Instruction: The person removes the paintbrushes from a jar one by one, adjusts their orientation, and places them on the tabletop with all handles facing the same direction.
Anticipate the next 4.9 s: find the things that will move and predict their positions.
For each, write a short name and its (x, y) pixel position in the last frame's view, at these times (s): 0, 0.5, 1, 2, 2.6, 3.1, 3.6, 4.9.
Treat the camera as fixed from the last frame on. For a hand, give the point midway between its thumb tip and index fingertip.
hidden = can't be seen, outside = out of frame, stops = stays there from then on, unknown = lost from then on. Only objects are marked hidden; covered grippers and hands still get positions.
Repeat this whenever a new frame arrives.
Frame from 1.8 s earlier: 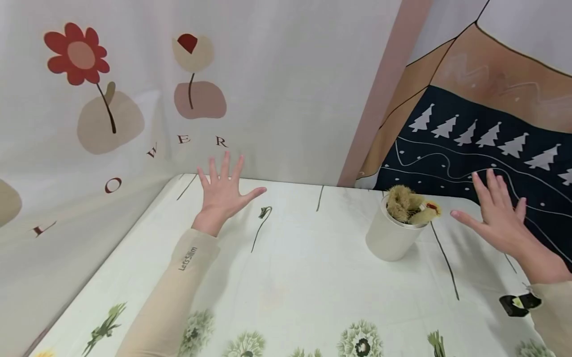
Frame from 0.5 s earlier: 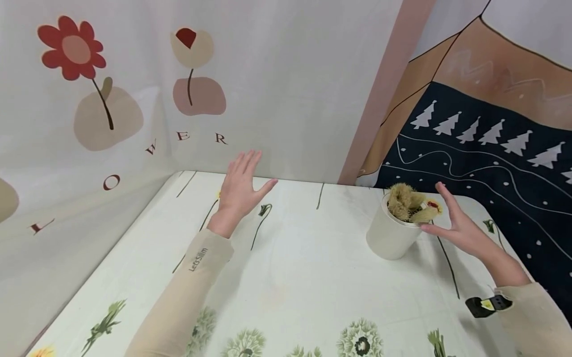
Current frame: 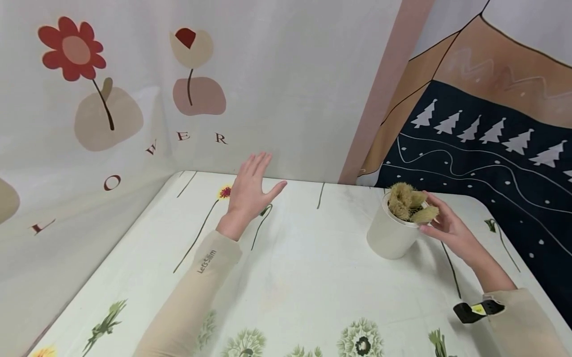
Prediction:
left hand: (270, 168) (274, 171) (290, 172) (332, 187) (354, 195) (369, 200) (384, 203) (387, 207)

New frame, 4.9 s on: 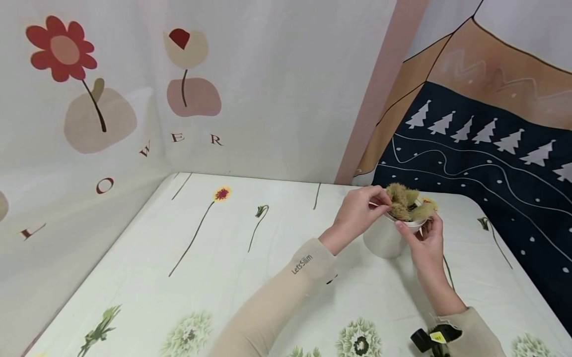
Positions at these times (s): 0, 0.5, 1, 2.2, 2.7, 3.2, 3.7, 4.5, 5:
orange-handled paintbrush: (397, 198) (398, 197) (399, 197) (396, 197) (385, 190) (355, 194) (330, 197) (314, 210) (311, 217)
left hand: (384, 207) (384, 203) (384, 197) (375, 175) (368, 163) (337, 162) (311, 167) (298, 184) (297, 194)

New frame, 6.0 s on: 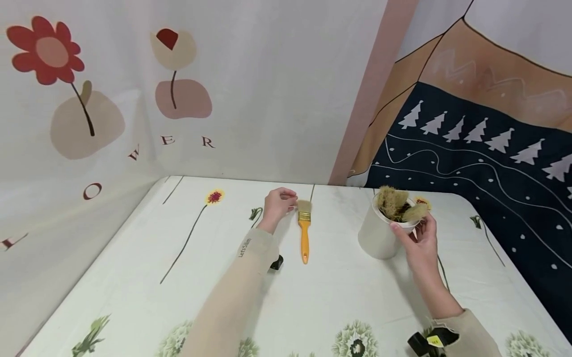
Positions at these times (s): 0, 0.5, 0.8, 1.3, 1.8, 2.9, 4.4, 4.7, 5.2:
left hand: (289, 198) (290, 194) (292, 191) (301, 187) (312, 185) (347, 192) (380, 206) stops

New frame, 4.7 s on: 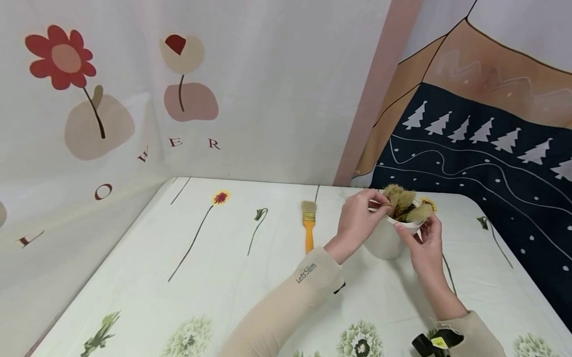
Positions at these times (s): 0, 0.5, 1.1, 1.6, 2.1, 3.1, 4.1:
orange-handled paintbrush: (395, 201) (397, 201) (395, 198) (391, 190) (372, 183) (303, 192) (292, 213)
left hand: (383, 207) (386, 204) (384, 191) (373, 176) (349, 160) (284, 162) (280, 182)

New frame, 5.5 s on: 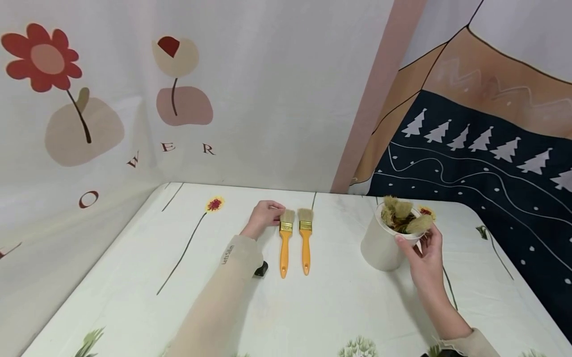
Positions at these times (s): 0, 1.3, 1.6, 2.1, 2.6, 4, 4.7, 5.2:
left hand: (277, 210) (277, 202) (283, 198) (297, 196) (316, 200) (378, 213) (383, 219) (381, 204)

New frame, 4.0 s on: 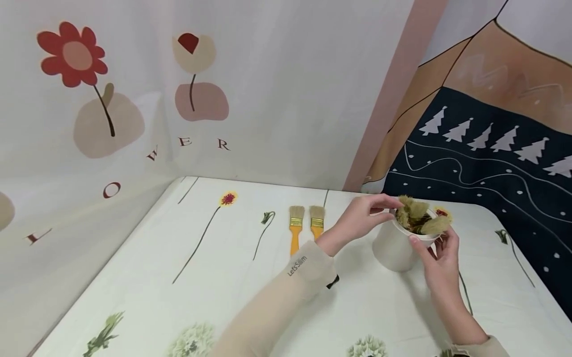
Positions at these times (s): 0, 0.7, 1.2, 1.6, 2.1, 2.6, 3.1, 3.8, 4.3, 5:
orange-handled paintbrush: hidden (406, 212) (405, 211) (404, 208) (399, 200) (369, 191) (337, 189) (298, 190) (280, 200) (274, 219)
left hand: (392, 212) (397, 219) (395, 203) (392, 192) (383, 180) (352, 171) (323, 165) (288, 163) (271, 170) (264, 189)

